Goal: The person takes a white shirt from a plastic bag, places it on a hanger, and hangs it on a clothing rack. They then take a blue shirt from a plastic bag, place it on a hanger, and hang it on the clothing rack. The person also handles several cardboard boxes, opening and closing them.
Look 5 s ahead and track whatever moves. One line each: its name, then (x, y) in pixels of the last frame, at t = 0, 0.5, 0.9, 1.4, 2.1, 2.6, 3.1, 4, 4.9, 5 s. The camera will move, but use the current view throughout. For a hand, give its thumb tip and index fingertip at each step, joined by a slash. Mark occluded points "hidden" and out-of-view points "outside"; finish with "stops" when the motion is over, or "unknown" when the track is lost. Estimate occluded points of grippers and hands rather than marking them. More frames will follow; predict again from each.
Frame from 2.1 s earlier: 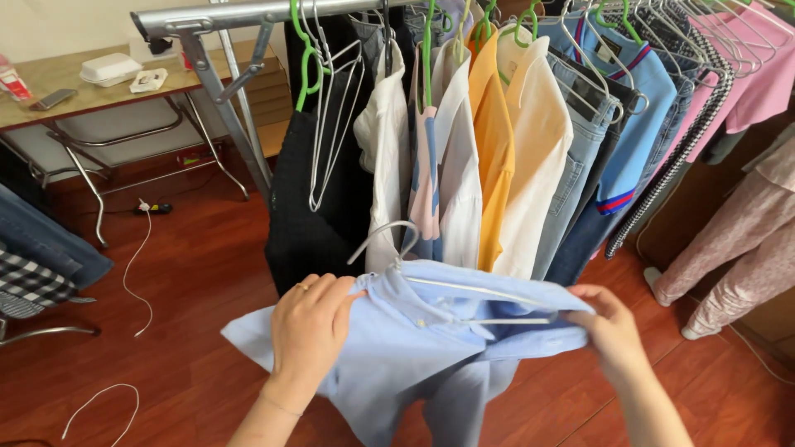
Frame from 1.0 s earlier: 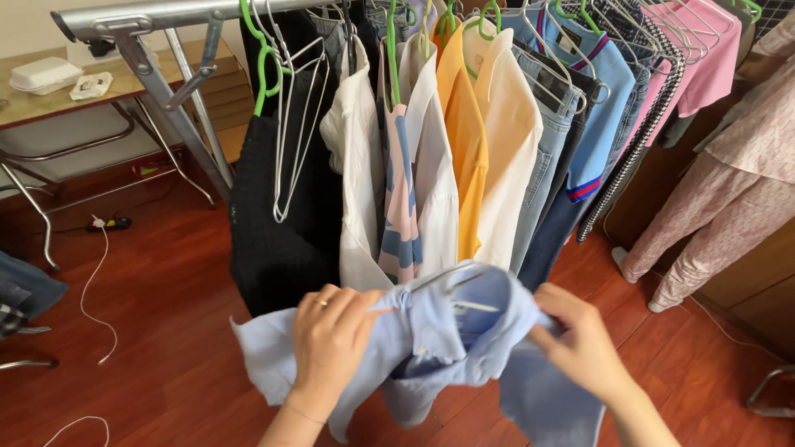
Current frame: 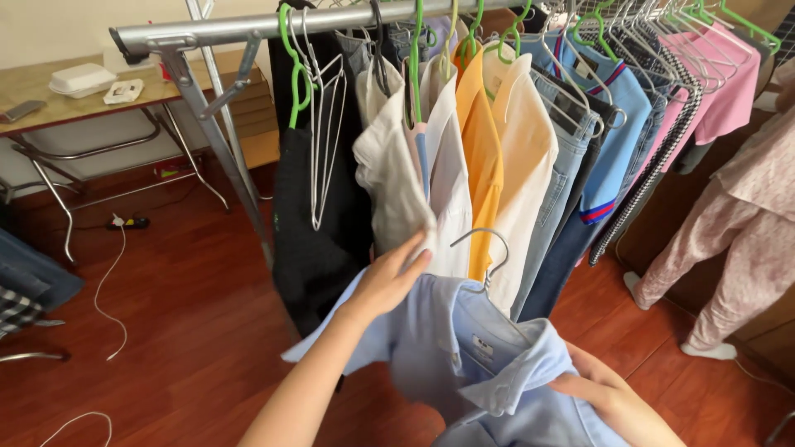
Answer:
light blue collared shirt: (478, 379) (475, 296) (395, 218) (361, 198) (396, 201) (407, 228) (428, 217) hidden hidden hidden
silver wire hanger: (487, 283) (447, 159) (371, 47) (343, 47) (348, 54) (348, 54) hidden hidden hidden hidden
black garment on green hanger: (317, 236) (317, 236) (332, 238) (322, 220) (353, 269) (344, 225) (344, 225) hidden hidden hidden
left hand: (427, 253)/(421, 232) (407, 221)/(399, 186) (339, 162)/(280, 126) (325, 176)/(287, 134) (348, 208)/(311, 140) (384, 284)/(344, 239) (555, 351)/(563, 332) outside unknown
right hand: (544, 382)/(518, 342) (478, 236)/(464, 212) (391, 141)/(393, 133) (348, 139)/(354, 126) (401, 220)/(403, 221) (448, 323)/(445, 330) outside unknown

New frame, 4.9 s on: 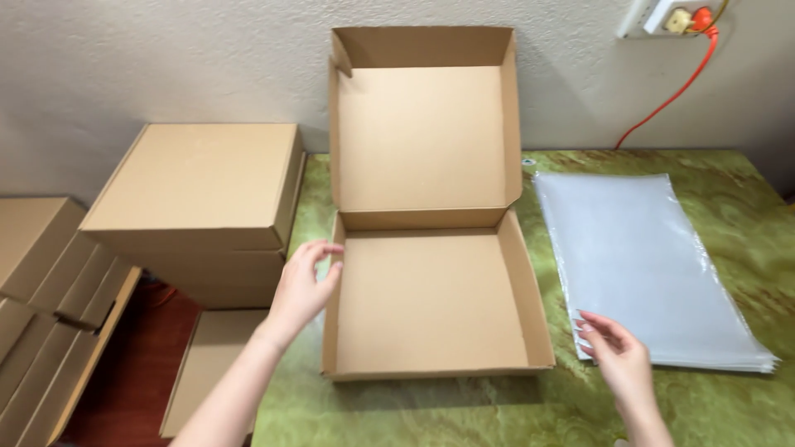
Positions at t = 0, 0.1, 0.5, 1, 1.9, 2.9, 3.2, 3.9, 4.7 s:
cardboard mailer box: (429, 261) (429, 261) (427, 252) (430, 251) (420, 324) (419, 323) (423, 291) (391, 247) (385, 261)
left hand: (336, 266)/(341, 253) (349, 236)/(348, 216) (345, 159)/(327, 152) (336, 172)/(326, 168) (282, 375)/(314, 365) (285, 396)/(304, 368) (249, 356)/(262, 322) (240, 276)/(225, 254) (235, 261)/(246, 253)
right hand: (584, 329)/(580, 315) (568, 326)/(567, 308) (531, 304)/(532, 291) (530, 305)/(532, 291) (591, 337)/(564, 325) (583, 338)/(560, 345) (656, 284)/(587, 269) (543, 215)/(544, 240) (550, 217)/(540, 206)

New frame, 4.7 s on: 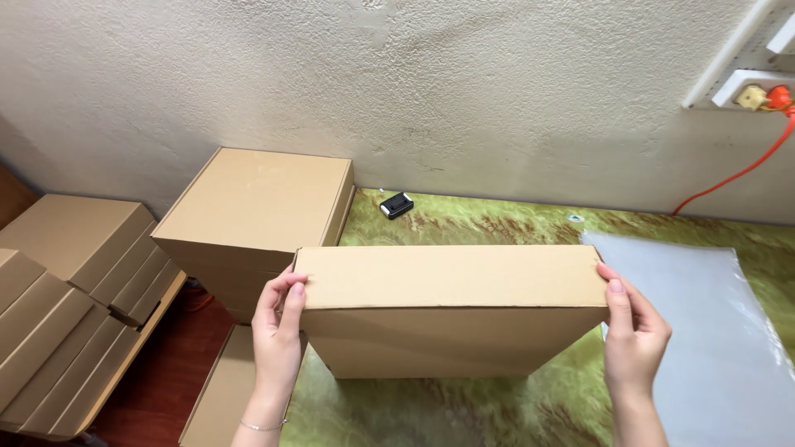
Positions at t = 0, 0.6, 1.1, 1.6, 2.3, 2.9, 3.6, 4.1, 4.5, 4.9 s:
cardboard mailer box: (447, 310) (448, 398) (441, 399) (401, 283) (237, 220) (155, 244) (134, 250) (99, 251) (167, 185) (202, 183)
left hand: (297, 287)/(307, 280) (277, 436)/(290, 403) outside/(317, 443) (264, 349)/(268, 333) (101, 267)/(126, 264) outside/(36, 302) outside/(23, 275) outside/(26, 219) (82, 172)/(93, 176) (146, 162)/(153, 167)
right hand: (614, 284)/(603, 270) outside/(618, 428) outside (523, 349)/(518, 334) (352, 293)/(354, 291) (281, 316)/(284, 311) (233, 333)/(251, 320) (199, 297)/(216, 289) (190, 261)/(226, 254) (194, 255)/(225, 258)

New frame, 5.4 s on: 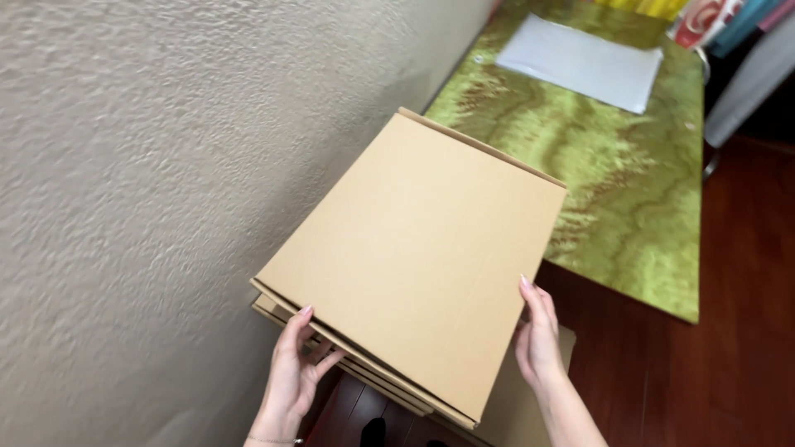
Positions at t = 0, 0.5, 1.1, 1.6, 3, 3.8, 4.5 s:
cardboard mailer box: (416, 255) (384, 246) stops
left hand: (308, 313)/(313, 309) (284, 301)/(294, 315) (352, 336)/(349, 361) (552, 364)/(561, 380) (739, 228)/(735, 227) (626, 351)/(603, 345) outside
right hand: (525, 284)/(522, 284) (491, 280)/(482, 281) (541, 328)/(519, 309) outside outside (719, 301)/(694, 301) (616, 349)/(607, 345)

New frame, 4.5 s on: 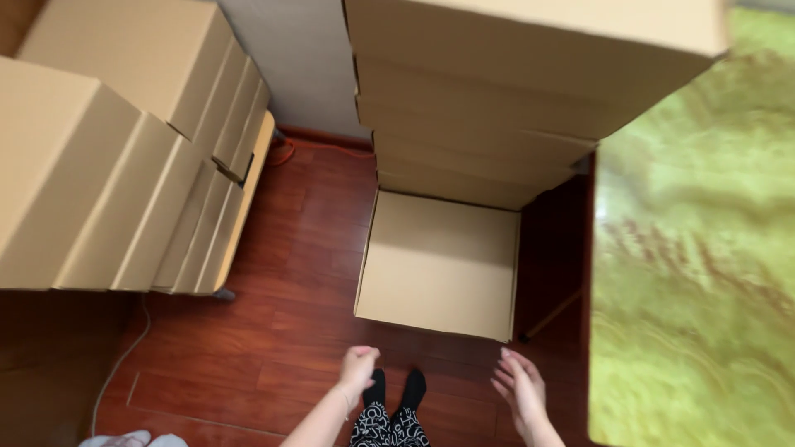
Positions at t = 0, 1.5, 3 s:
cardboard mailer box: (441, 264) (393, 301) outside
left hand: (376, 350)/(374, 349) (298, 335)/(302, 335) (679, 435)/(623, 390)
right hand: (505, 354)/(506, 352) (490, 341)/(490, 353) outside

